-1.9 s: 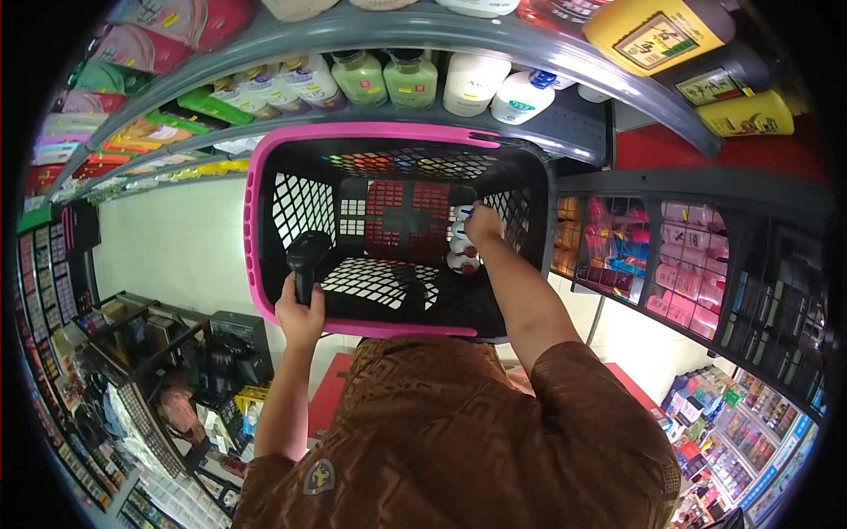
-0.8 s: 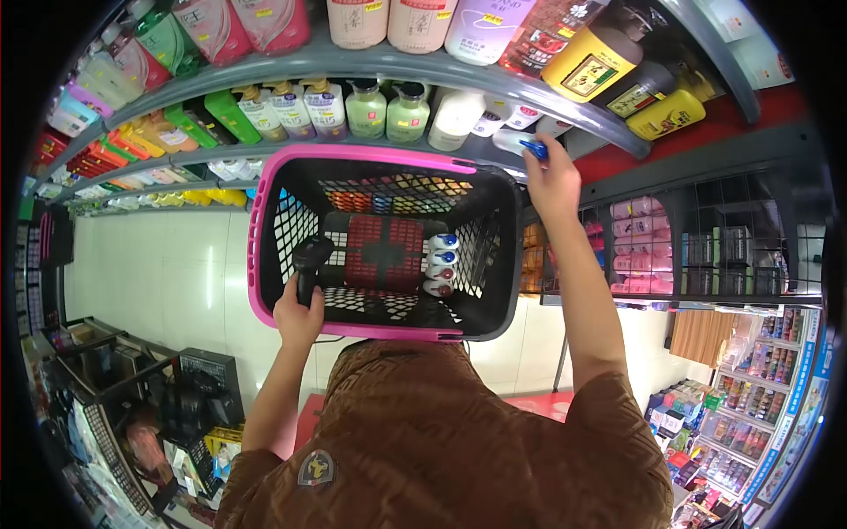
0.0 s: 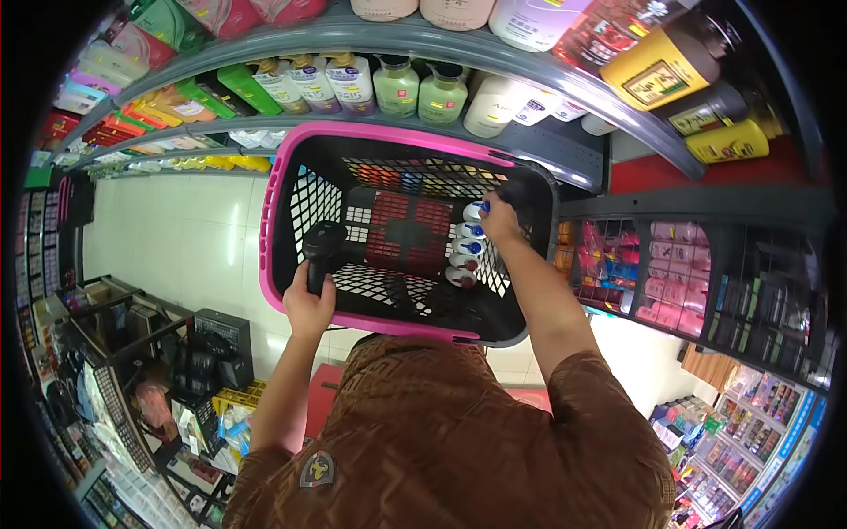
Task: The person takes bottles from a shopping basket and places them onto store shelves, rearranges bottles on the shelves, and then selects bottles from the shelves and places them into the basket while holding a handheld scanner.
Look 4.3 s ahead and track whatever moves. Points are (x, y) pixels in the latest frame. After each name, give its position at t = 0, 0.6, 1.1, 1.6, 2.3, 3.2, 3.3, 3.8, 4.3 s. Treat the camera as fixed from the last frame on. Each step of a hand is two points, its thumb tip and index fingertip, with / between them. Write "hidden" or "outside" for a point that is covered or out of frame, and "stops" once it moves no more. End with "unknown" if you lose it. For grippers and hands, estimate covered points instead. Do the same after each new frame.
white bottle with blue pump: (535, 108) (535, 108) (535, 108) (539, 111) (476, 210) (444, 205) stops
right hand: (481, 213)/(485, 198) (475, 217)/(477, 206) (556, 92)/(571, 93) (550, 102)/(570, 94) (499, 214)/(506, 199) (448, 211)/(455, 202) (446, 208)/(455, 200) (448, 204)/(460, 195) (495, 82)/(534, 73)

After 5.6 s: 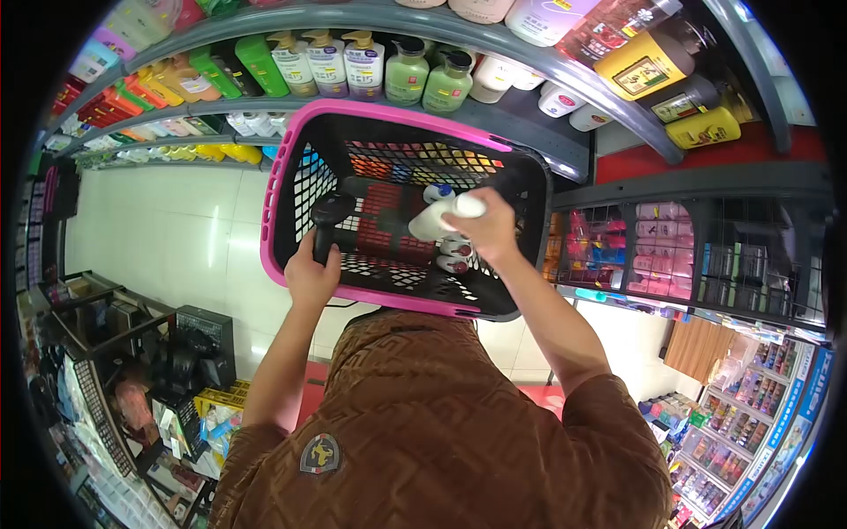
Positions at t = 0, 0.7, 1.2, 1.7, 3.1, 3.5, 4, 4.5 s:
black handheld scanner: (328, 218) (331, 218) (337, 219) (335, 220) (327, 217) (311, 225) stops
cream bottle with white pump: (442, 218) (422, 256) stops
green bottle with black pump: (447, 85) (447, 85) (447, 85) (447, 85) (452, 221) (430, 234) (429, 237) (422, 238)
left hand: (334, 247)/(317, 228) (334, 247)/(316, 229) (337, 250)/(322, 231) (335, 250)/(321, 231) (333, 246)/(322, 231) (302, 253)/(295, 231) (308, 251)/(302, 227) (307, 250)/(302, 227)
right hand: (445, 216)/(464, 201) (429, 269)/(437, 246) (435, 222)/(447, 218) (458, 102)/(481, 88) (463, 230)/(481, 212) (433, 237)/(444, 215) (434, 245)/(443, 227) (427, 246)/(429, 232)

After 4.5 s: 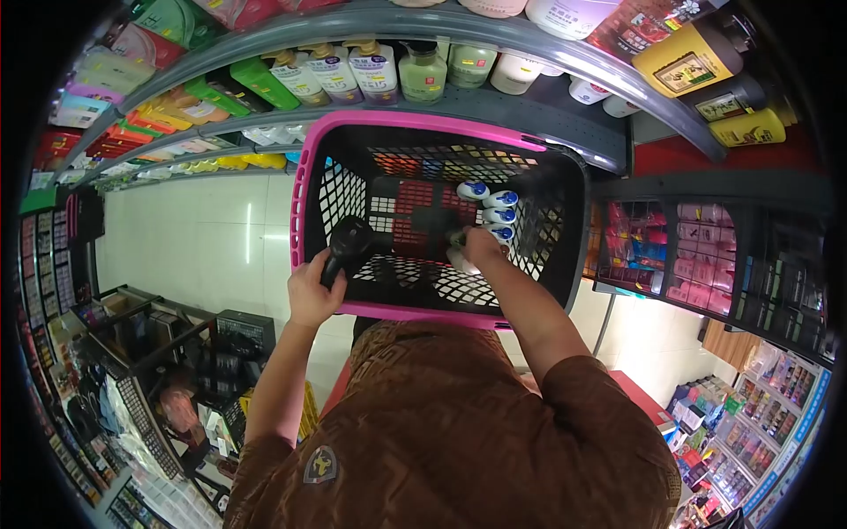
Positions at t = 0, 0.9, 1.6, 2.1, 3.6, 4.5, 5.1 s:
black shopping basket with pink rim: (438, 220) (408, 222) (425, 222) (433, 221) stops
black handheld scanner: (345, 245) (343, 246) (346, 245) (346, 244) (520, 258) (589, 264) (586, 262)
green bottle with black pump: (422, 74) (415, 78) (462, 158) (468, 215) stops
white bottle with gold pump: (375, 73) (375, 73) (375, 73) (375, 73) (375, 73) (375, 74) (381, 111)
left hand: (339, 273)/(331, 252) (337, 274)/(326, 252) (338, 274)/(329, 253) (337, 272)/(329, 251) (398, 169)/(392, 138) (368, 49)/(364, 38) (374, 126)/(372, 90)
right hand: (463, 248)/(465, 232) (401, 62)/(427, 33) (487, 181)/(504, 140) (470, 220)/(477, 200) (503, 282)/(515, 268) (575, 277)/(592, 274) (572, 277)/(591, 271)

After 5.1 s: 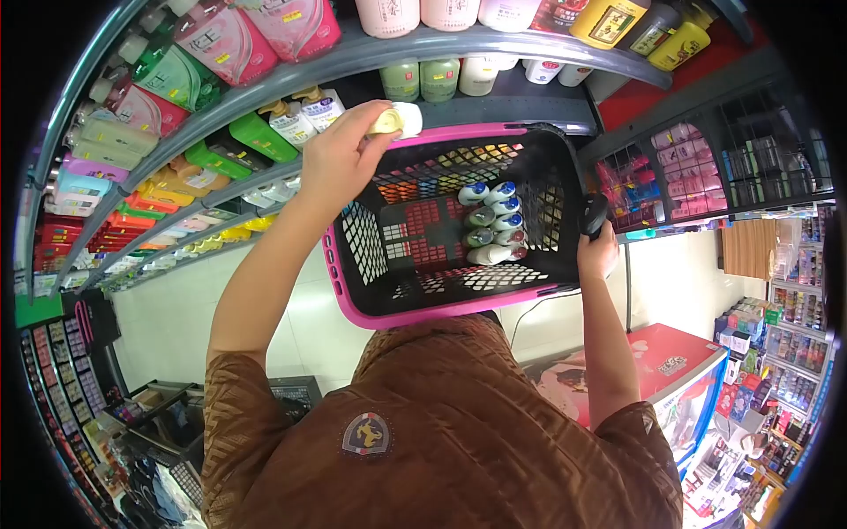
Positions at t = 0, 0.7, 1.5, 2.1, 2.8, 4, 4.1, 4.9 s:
white bottle with gold pump: (398, 122) (422, 261) (396, 271) stops
white bottle with gold pump: (324, 112) (324, 112) (324, 112) (344, 117) (428, 225) (393, 252) stops
white bottle with gold pump: (294, 127) (294, 127) (294, 127) (294, 127) (294, 127) (294, 127) (294, 127) (327, 139)
left hand: (396, 135)/(386, 107) (415, 265)/(411, 260) (352, 144)/(339, 124) (342, 108)/(339, 95) (422, 224)/(419, 210) (407, 223)/(409, 208) (366, 170)/(365, 151) (323, 148)/(314, 131)

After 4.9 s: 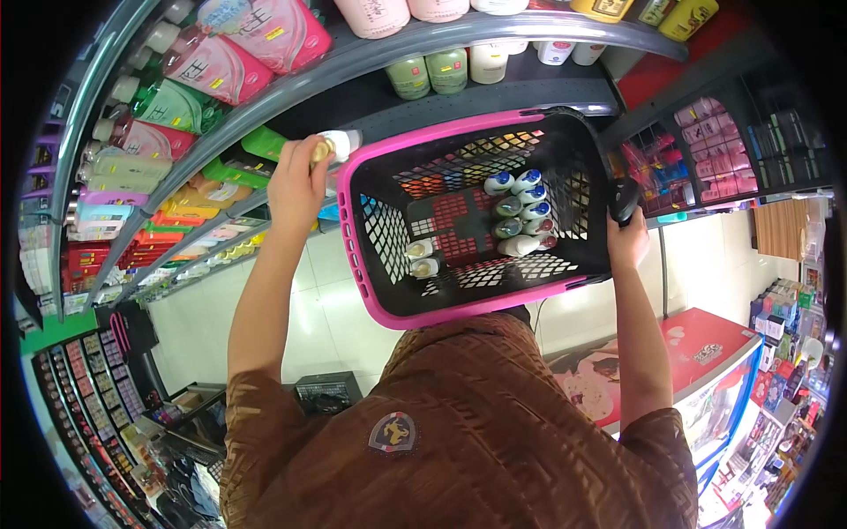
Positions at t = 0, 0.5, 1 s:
white bottle with gold pump: (336, 145) (444, 203) (421, 226)
left hand: (331, 157)/(320, 141) (429, 192)/(421, 178) (415, 227)/(409, 218)

